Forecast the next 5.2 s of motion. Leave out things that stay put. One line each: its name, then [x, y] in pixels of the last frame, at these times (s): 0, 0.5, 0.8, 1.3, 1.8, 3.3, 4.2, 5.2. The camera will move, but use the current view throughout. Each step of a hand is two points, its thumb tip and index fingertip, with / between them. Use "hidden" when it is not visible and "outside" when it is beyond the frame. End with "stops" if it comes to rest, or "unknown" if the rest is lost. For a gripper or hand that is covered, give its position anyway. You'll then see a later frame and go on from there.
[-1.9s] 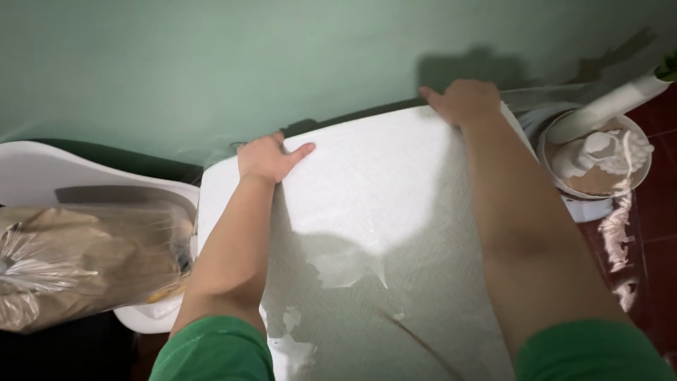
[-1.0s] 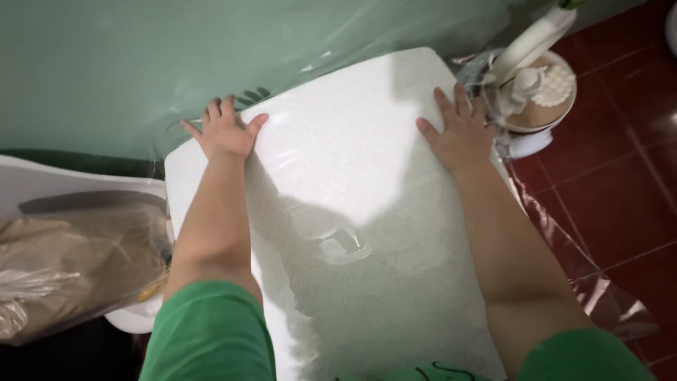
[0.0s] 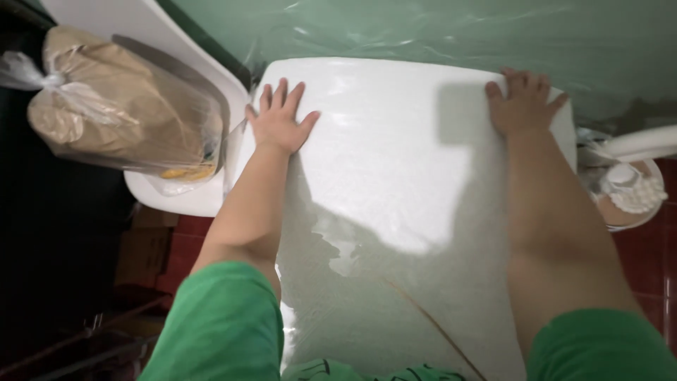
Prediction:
clear plastic table cover: [397, 217] [397, 222] [395, 219] [392, 210] [390, 188] [377, 211] [360, 225] [377, 222]
left hand: [318, 112]/[300, 81] [325, 79]/[297, 76] [324, 74]/[293, 71] [322, 67]/[291, 62] [319, 53]/[273, 28] [333, 132]/[317, 102] [230, 266]/[194, 268] [316, 291]/[343, 261]
right hand: [490, 85]/[508, 69] [485, 78]/[507, 93] [479, 73]/[501, 88] [474, 69]/[499, 75] [472, 76]/[503, 45] [519, 151]/[546, 133] [478, 282]/[519, 276] [469, 293]/[528, 300]

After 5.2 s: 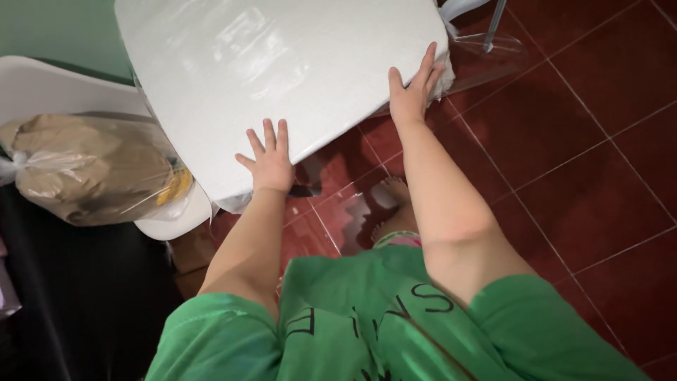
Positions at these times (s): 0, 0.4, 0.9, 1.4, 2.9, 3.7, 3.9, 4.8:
clear plastic table cover: [275, 58] [284, 57] [288, 68] [269, 82] [255, 43] [264, 39] [257, 54] [299, 26]
left hand: [282, 164]/[282, 120] [278, 138]/[254, 124] [329, 120]/[315, 94] [356, 113]/[346, 83] [330, 31]/[301, 3] [333, 24]/outside [336, 31]/[299, 4] [446, 100]/[440, 37]
right hand: [390, 71]/[437, 40] [383, 63]/[406, 26] [366, 71]/[371, 40] [398, 24]/[414, 29] outside outside outside [475, 37]/[470, 42]

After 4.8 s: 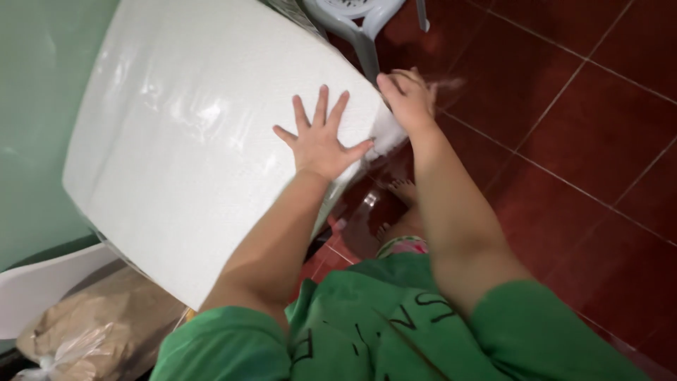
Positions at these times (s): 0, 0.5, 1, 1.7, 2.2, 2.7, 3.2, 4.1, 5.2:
clear plastic table cover: [217, 132] [237, 135] [159, 229] outside outside outside outside outside outside
left hand: [373, 146]/[345, 92] [373, 131]/[342, 80] [307, 137]/[284, 109] [207, 284]/[186, 292] [192, 291]/[214, 280] [162, 232]/[137, 240] [133, 195]/[137, 203] [154, 198]/[120, 194] [258, 254]/[235, 238]
right hand: [381, 74]/[382, 73] [405, 65]/[404, 56] [331, 95]/[334, 73] [214, 270]/[193, 254] [210, 282]/[186, 265] [184, 221]/[166, 202] [163, 199]/[150, 170] [168, 195]/[157, 170] [288, 203]/[274, 181]

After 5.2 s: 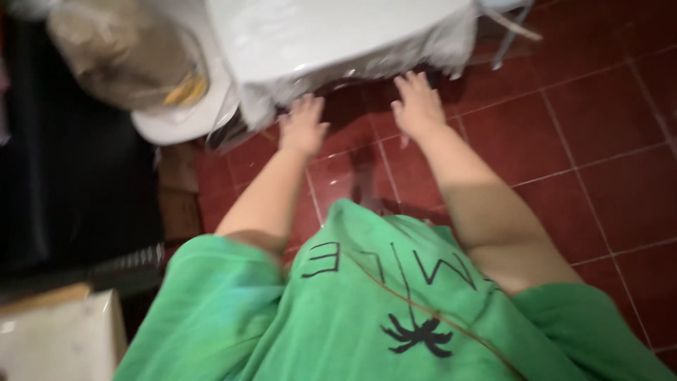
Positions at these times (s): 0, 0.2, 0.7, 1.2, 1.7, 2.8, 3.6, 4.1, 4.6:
clear plastic table cover: [338, 21] [338, 21] [338, 21] [338, 21] [338, 21] outside outside outside outside
left hand: [326, 126]/[318, 97] [344, 146]/[337, 117] [336, 173]/[324, 152] [360, 138]/[349, 113] [400, 78]/[392, 50] [449, 22]/outside [453, 37]/[415, 1] [445, 40]/[412, 6] [442, 43]/[413, 3]
right hand: [395, 105]/[399, 78] [389, 118]/[391, 92] [386, 145]/[384, 127] [398, 111]/[396, 93] [460, 77]/[460, 60] [476, 24]/[474, 40] [486, 35]/[485, 39] [486, 36]/[488, 38] [473, 43]/[473, 46]

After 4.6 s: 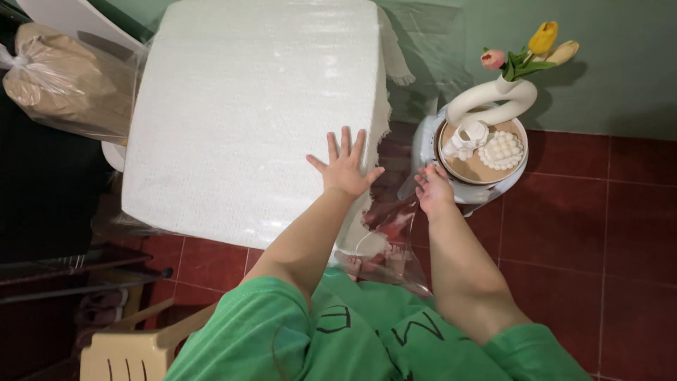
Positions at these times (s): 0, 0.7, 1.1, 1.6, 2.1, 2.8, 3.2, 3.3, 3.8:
clear plastic table cover: [270, 122] [214, 141] [205, 140] [209, 140] [173, 132] [165, 116] [197, 107] [204, 111] [187, 107]
left hand: [382, 171]/[361, 129] [323, 170]/[304, 142] [252, 172]/[231, 149] [203, 172]/[178, 157] [193, 149]/[173, 122] [193, 155]/[175, 125] [189, 155]/[170, 125] [190, 153]/[168, 124] [176, 111]/[131, 102]
right hand: [430, 162]/[431, 164] [384, 148]/[401, 136] [325, 150]/[339, 122] [307, 157]/[322, 132] [289, 145]/[320, 120] [281, 146]/[312, 119] [276, 146]/[307, 119] [282, 146]/[312, 121] [345, 123]/[387, 110]

